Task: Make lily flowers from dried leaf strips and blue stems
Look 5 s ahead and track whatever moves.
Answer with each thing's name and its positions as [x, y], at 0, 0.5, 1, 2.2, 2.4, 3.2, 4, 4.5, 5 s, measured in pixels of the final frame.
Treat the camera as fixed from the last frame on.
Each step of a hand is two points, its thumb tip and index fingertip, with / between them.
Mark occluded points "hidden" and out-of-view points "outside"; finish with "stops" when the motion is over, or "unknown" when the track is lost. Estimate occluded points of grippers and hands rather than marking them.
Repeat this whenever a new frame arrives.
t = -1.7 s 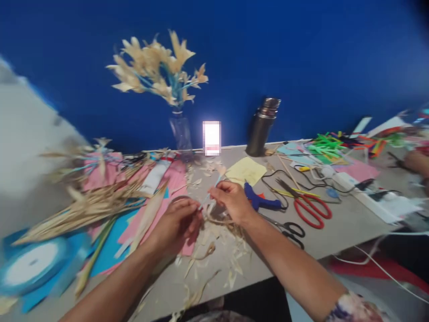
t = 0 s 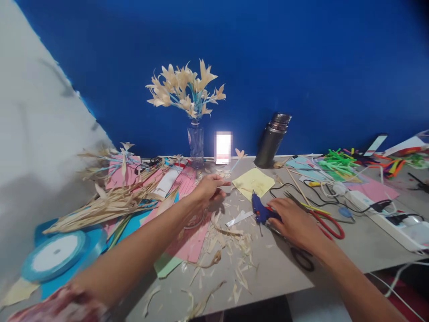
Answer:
blue hot glue gun: [261, 210] [265, 207] [265, 180] [260, 182] [259, 183] [260, 183] [259, 183] [260, 184] [258, 187]
dried-leaf lily on a blue stem: [234, 167] [243, 174] [244, 164] [240, 162] [241, 162] [242, 163] [243, 166] [242, 165] [244, 170]
left hand: [227, 182]/[222, 183] [240, 182]/[235, 183] [239, 176]/[235, 179] [237, 176]/[235, 179] [238, 177]/[236, 178] stops
right hand: [271, 217]/[266, 209] [275, 215]/[267, 205] [265, 188]/[260, 195] [259, 192]/[255, 194] [258, 192]/[256, 196] [258, 192]/[255, 194] [258, 193]/[255, 193] [259, 194]/[255, 193] [258, 195]/[254, 189]

